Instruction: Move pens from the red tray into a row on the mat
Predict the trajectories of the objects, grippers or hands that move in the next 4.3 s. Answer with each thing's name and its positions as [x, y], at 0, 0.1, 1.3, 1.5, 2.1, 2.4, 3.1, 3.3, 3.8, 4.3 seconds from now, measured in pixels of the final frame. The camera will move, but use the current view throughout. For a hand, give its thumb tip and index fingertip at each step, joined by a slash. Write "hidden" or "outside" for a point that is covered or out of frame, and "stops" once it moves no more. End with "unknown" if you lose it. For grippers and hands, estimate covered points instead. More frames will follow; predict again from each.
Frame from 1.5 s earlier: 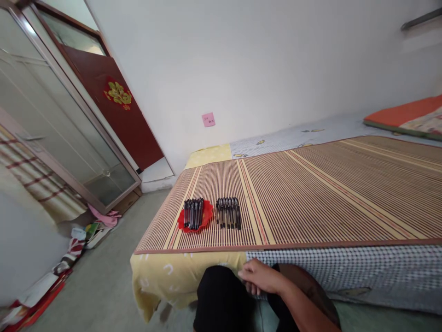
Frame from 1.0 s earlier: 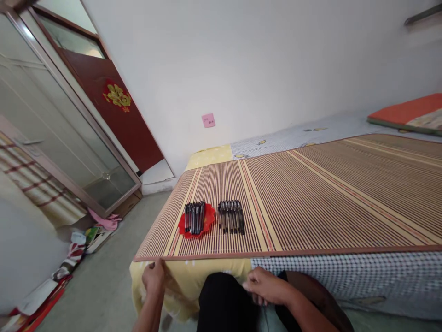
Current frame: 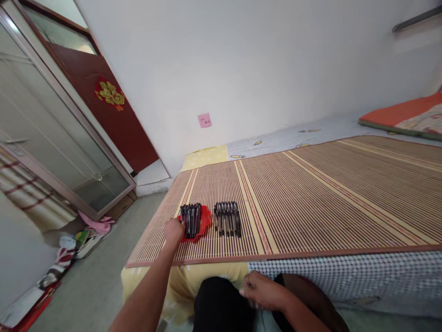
black gel pen: [182, 218] [183, 217] [246, 208] [244, 207] [246, 208] [242, 209] [239, 214] [240, 211] [243, 218] [242, 217]
black pen cap: hidden hidden [248, 195] [246, 197] [271, 191] [256, 197] [252, 200] stops
left hand: [184, 221]/[183, 224] [182, 219]/[182, 223] [250, 213]/[245, 214] [245, 209]/[244, 213] [246, 211]/[244, 217] [244, 211]/[241, 212] [242, 217]/[243, 215] [240, 216]/[245, 216] [243, 210]/[246, 218] [245, 211]/[244, 218]
right hand: [243, 293]/[250, 298] [243, 293]/[250, 298] [244, 193]/[243, 196] [242, 195]/[244, 201] [271, 184]/[270, 187] [254, 192]/[253, 196] [242, 202]/[245, 204] stops

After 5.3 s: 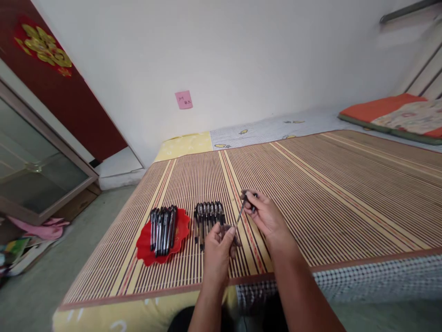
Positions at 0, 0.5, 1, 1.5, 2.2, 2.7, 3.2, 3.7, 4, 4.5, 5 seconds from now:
black gel pen: [236, 225] [225, 231] [205, 225] [226, 236] [228, 232] [228, 229] [230, 228] stops
black pen cap: [251, 200] [240, 203] [240, 208] [232, 212] [235, 216] [240, 205] [241, 206] [239, 208] [239, 206] [229, 198] [228, 199]
left hand: [237, 225]/[233, 230] [222, 223]/[227, 226] [207, 223]/[210, 219] [225, 241]/[232, 232] [228, 243]/[237, 235] [233, 242]/[239, 240] [232, 243]/[238, 238] [230, 241]/[236, 233] [232, 242]/[236, 234] [238, 245]/[243, 236] [238, 241]/[241, 235]
right hand: [246, 193]/[246, 193] [231, 205]/[232, 208] [231, 209]/[232, 211] [225, 213]/[228, 218] [231, 213]/[231, 218] [238, 209]/[234, 206] [238, 208]/[235, 205] [235, 210]/[233, 210] [235, 208]/[234, 205] [225, 201]/[223, 199] [226, 205]/[222, 200]

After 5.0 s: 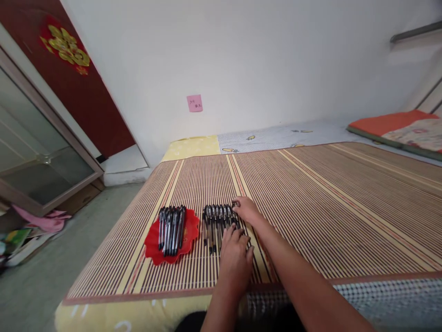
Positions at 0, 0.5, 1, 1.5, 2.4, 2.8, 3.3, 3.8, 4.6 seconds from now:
black pen cap: [236, 203] [241, 201] [243, 205] [241, 209] [243, 206] [243, 206] [239, 215] [237, 204] [238, 206]
left hand: [249, 246]/[252, 240] [241, 239]/[244, 234] [234, 235]/[239, 232] [230, 234]/[235, 231] [227, 232]/[232, 230] [227, 232]/[232, 230] [235, 234]/[237, 229] [231, 233]/[234, 231] [246, 263]/[251, 247]
right hand: [235, 208]/[231, 203] [239, 204]/[237, 200] [244, 206]/[239, 204] [245, 213]/[237, 212] [242, 210]/[238, 204] [244, 210]/[240, 208] [237, 220]/[236, 218] [233, 206]/[234, 207] [237, 209]/[232, 209]

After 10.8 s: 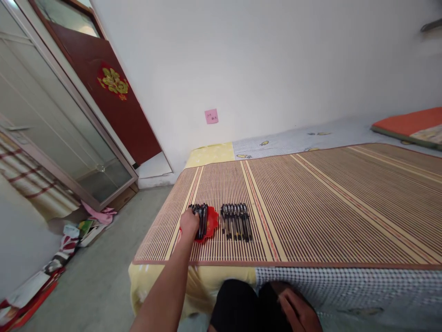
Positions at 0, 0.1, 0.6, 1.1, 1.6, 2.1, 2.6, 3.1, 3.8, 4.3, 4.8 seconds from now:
black gel pen: [191, 216] [191, 215] [215, 255] [266, 299] [262, 295] [264, 298] [268, 302] [268, 305] [270, 315] [263, 317] [262, 298]
black pen cap: hidden hidden hidden [268, 276] [300, 269] [288, 284] [289, 288] [288, 287] [290, 287] [331, 266] [300, 273]
left hand: [197, 213]/[195, 213] [196, 212]/[195, 213] [210, 233]/[210, 237] [267, 296]/[272, 302] [270, 303]/[260, 302] [268, 303]/[263, 301] [278, 307]/[267, 306] [274, 302]/[269, 314] [270, 298]/[280, 319] [266, 300]/[268, 320] [279, 299]/[273, 308]
right hand: [281, 297]/[281, 310] [280, 297]/[281, 309] [275, 284]/[274, 298] [268, 278]/[267, 290] [302, 263]/[295, 262] [271, 279]/[273, 288] [272, 282]/[274, 292] [271, 283]/[271, 290] [273, 282]/[271, 288] [312, 255]/[313, 257] [285, 266]/[280, 269]

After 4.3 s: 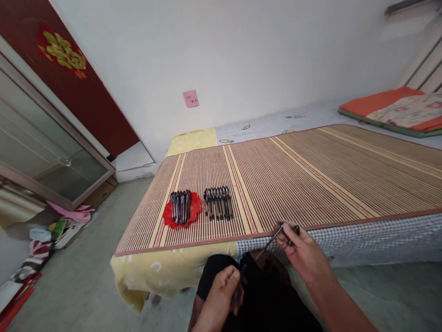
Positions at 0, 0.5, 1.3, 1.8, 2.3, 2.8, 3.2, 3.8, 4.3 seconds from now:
black gel pen: [240, 281] [239, 266] [236, 237] [236, 205] stops
black pen cap: [295, 231] [270, 240] [245, 216] [237, 191] [238, 193] [240, 194] [240, 195] [240, 191] [235, 183]
left hand: [242, 267]/[245, 283] [252, 265]/[248, 273] [231, 249]/[236, 248] [223, 259]/[229, 263] [223, 259]/[228, 263] [223, 259]/[229, 263] [248, 233]/[252, 228] [253, 227]/[246, 215] [252, 228]/[247, 214]
right hand: [280, 225]/[282, 226] [257, 237]/[254, 240] [236, 218]/[238, 223] [231, 193]/[233, 195] [234, 195]/[232, 195] [236, 197]/[234, 194] [236, 197]/[234, 196] [236, 193]/[234, 192] [232, 185]/[232, 186]

